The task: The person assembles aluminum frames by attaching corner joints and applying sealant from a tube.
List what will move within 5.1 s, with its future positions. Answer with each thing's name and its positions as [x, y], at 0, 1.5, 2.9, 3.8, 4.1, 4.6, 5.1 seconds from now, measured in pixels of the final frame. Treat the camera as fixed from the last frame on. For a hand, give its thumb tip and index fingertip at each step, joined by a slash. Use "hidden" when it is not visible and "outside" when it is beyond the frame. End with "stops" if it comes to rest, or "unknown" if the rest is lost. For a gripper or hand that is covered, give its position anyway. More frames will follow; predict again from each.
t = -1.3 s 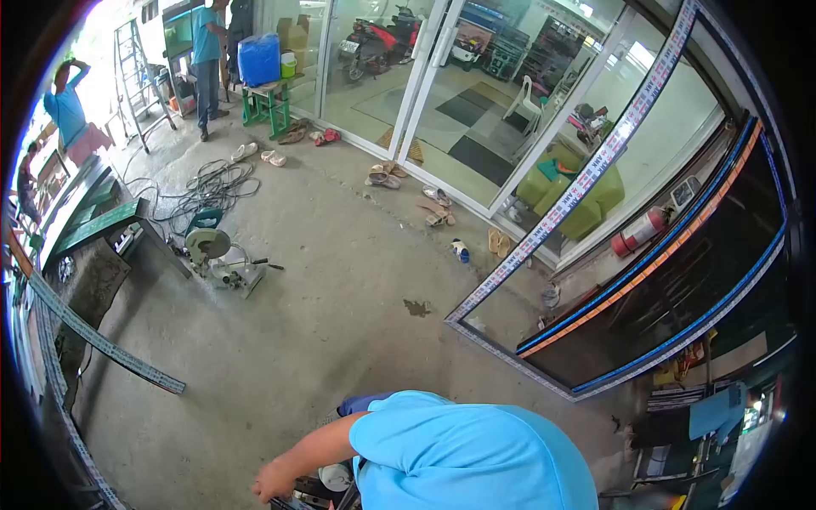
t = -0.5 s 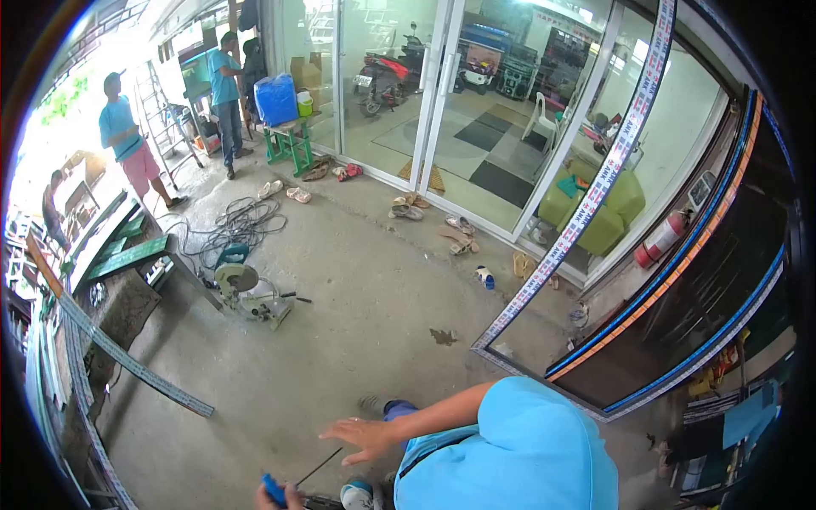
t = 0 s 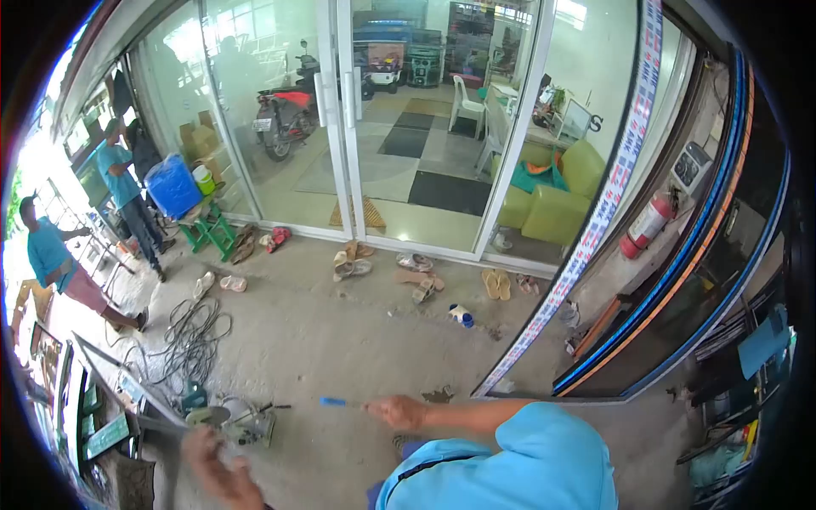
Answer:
blue T-handle hex key: [337, 402] [414, 57] [345, 84] [384, 93] [396, 85] [416, 91] [420, 94]
white-framed sliding glass door: [278, 121] [278, 121] [278, 121] [290, 55] [289, 53] [291, 48] [290, 46]
white-framed sliding glass door: [431, 127] [431, 127] [431, 127] [456, 86] [480, 84] [511, 92] [520, 96]
left hand: [236, 463]/[205, 438] [318, 68]/[319, 57] [293, 57]/[290, 49] [324, 83]/[319, 81] [321, 86]/[316, 85] stops
right hand: [373, 415]/[365, 409] [405, 74]/[405, 74] [345, 84]/[356, 77] [380, 89]/[391, 85] [393, 83]/[408, 83] [417, 86]/[432, 90] [427, 87]/[442, 91]

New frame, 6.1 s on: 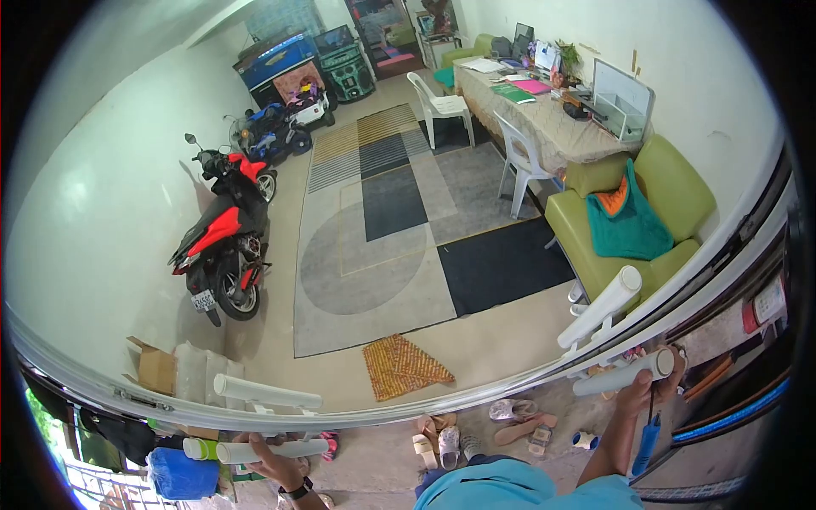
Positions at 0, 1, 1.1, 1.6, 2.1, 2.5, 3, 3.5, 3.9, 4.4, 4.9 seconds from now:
blue T-handle hex key: [648, 440] [676, 415] [676, 416] [678, 414] [674, 416] [672, 417] [671, 418] [669, 416] [666, 425] [659, 429] [648, 440]
white-framed sliding glass door: [96, 389] [95, 392] [95, 393] [85, 394] [86, 392] [85, 392] [85, 395] [90, 395] [92, 398] [97, 406] [94, 410]
left hand: [248, 433]/[255, 433] [260, 440]/[257, 434] stops
right hand: [643, 376]/[660, 354] [664, 366]/[663, 342] [663, 365]/[665, 342] [659, 365]/[664, 337] [661, 368]/[666, 337] [658, 369]/[661, 341] [654, 370]/[659, 340] [654, 369]/[659, 341] [654, 375]/[652, 350] [639, 376]/[646, 350] [627, 386]/[635, 359]

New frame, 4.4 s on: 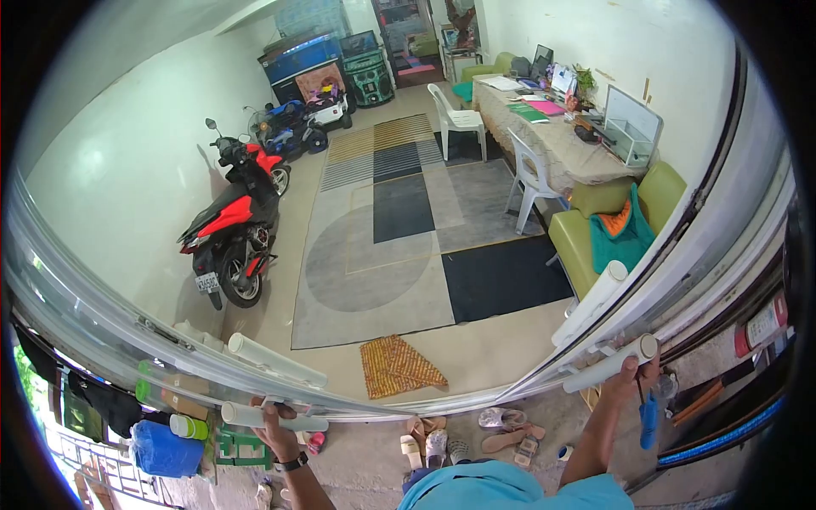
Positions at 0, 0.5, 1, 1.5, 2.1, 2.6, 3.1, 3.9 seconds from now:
blue T-handle hex key: [648, 417] [637, 423] [634, 426] [619, 433] [516, 451] [381, 474] [490, 468] [558, 455]
white-framed sliding glass door: [102, 347] [99, 348] [95, 347] [96, 348] [83, 349] [75, 332] [116, 328] [118, 343]
white-framed sliding glass door: [727, 261] [716, 255] [706, 259] [691, 253] [614, 269] [538, 263] [690, 230] [727, 267]
left hand: [267, 404]/[267, 397] [267, 404]/[271, 404] [269, 403]/[270, 402] [268, 402]/[271, 402] [265, 402]/[274, 405] [271, 402]/[279, 405] [284, 403]/[272, 400] [276, 405]/[274, 404]
right hand: [628, 362]/[635, 344] [616, 367]/[624, 348] [612, 370]/[619, 349] [590, 380]/[601, 354] [462, 417]/[478, 394] [376, 432]/[387, 416] [439, 411]/[461, 402] [515, 400]/[533, 386]

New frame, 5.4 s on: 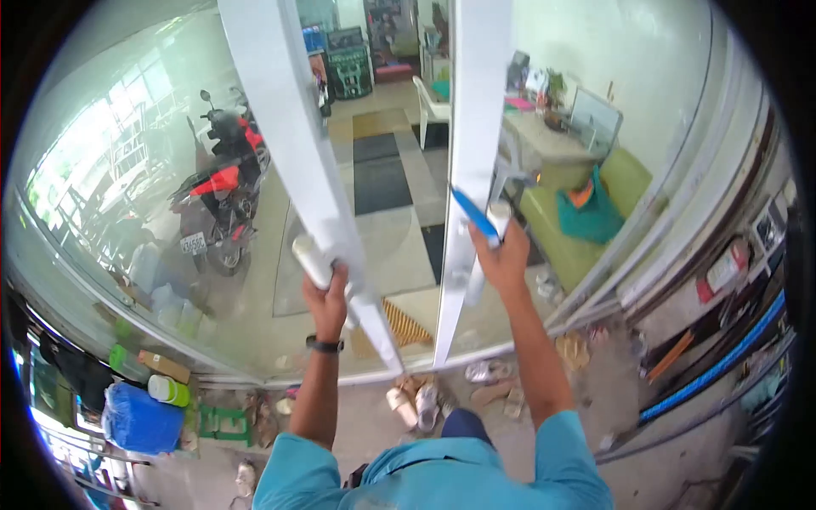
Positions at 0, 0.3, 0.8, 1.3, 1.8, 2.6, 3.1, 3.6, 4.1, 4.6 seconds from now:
blue T-handle hex key: [477, 217] [389, 228] [341, 216] outside outside hidden hidden hidden hidden hidden
white-framed sliding glass door: [172, 229] [188, 243] [262, 275] hidden hidden hidden hidden hidden hidden hidden
white-framed sliding glass door: [599, 198] [539, 279] [581, 345] [683, 508] stops
left hand: [339, 266]/[332, 261] [344, 270]/[335, 264] [337, 266]/[330, 250] [505, 494]/[510, 484] outside unknown
right hand: [477, 230]/[487, 218] [425, 249]/[445, 241] [388, 275]/[412, 254] outside outside unknown

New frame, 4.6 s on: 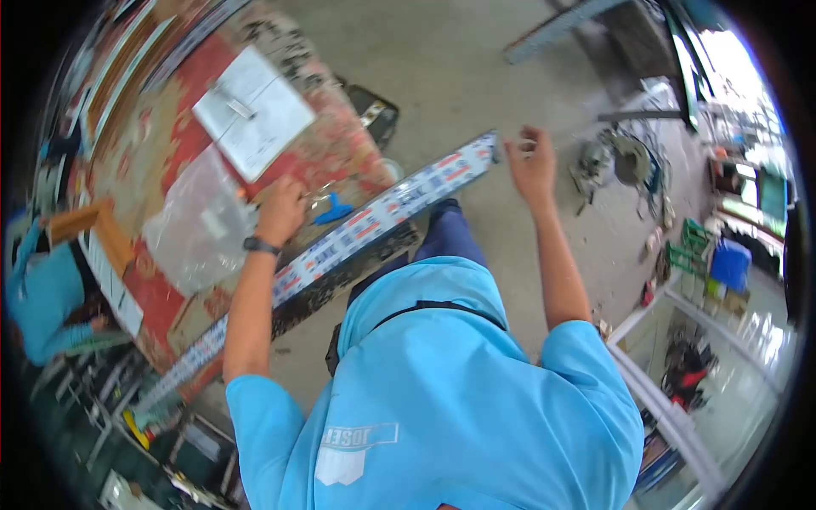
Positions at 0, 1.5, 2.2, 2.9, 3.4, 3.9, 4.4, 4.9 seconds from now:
long aluminum profile with printed film: [325, 252] [396, 227] [303, 279] [252, 328] [242, 330] [250, 330] [267, 322] [309, 288]
small metal corner joint: [306, 195] [462, 145] [474, 145] [486, 129] hidden hidden hidden [513, 148]
left hand: [306, 198]/[303, 195] [472, 184]/[466, 137] [463, 185]/[455, 142] [417, 228]/[400, 184] [275, 316]/[246, 297] [288, 314]/[263, 293] [290, 315]/[270, 297] [292, 321]/[267, 298]
right hand: [505, 141]/[521, 129] [507, 138]/[497, 141] [498, 142]/[496, 142] [471, 146]/[472, 119] [399, 242]/[374, 194] [419, 224]/[394, 179] [397, 214]/[383, 173] [333, 185]/[330, 177]

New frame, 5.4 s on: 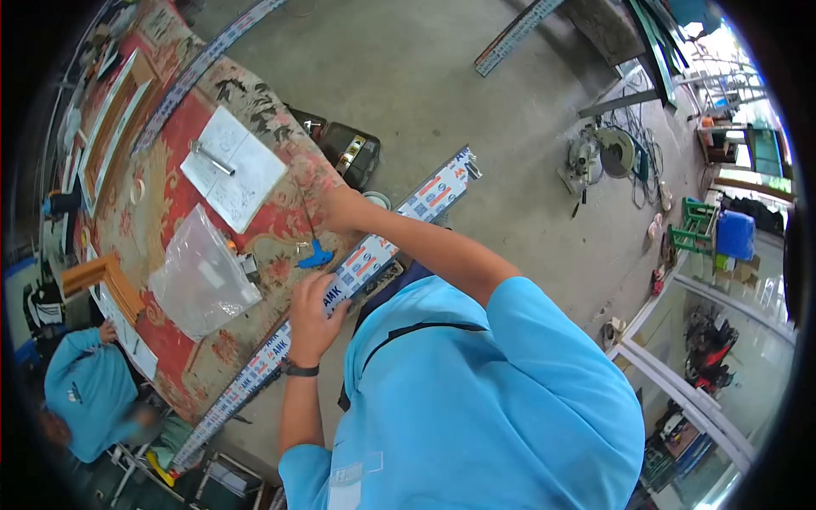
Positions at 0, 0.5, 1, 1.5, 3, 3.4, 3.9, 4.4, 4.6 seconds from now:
long aluminum profile with printed film: [334, 293] [357, 267] [359, 253] [355, 262] [356, 249] [399, 229] [276, 346] [262, 370] [256, 364]
small metal corner joint: [473, 168] [468, 165] [458, 151] [465, 144] [458, 148] [459, 155] hidden hidden hidden
small metal corner joint: [404, 192] [500, 163] [467, 176] [460, 164] hidden hidden hidden hidden hidden
left hand: [346, 306]/[331, 278] [424, 234]/[417, 182] [413, 228]/[414, 180] [408, 227]/[413, 180] [406, 230]/[408, 186] [414, 237]/[410, 185] [406, 247]/[389, 220] [245, 380]/[251, 389] [245, 372]/[250, 378]
right hand: [328, 223]/[325, 214] [514, 164]/[507, 159] [487, 171]/[481, 167] [473, 170]/[468, 162] [471, 194]/[463, 178] [480, 201]/[476, 168] [437, 214]/[406, 189] [437, 221]/[404, 197] [435, 193]/[405, 169]

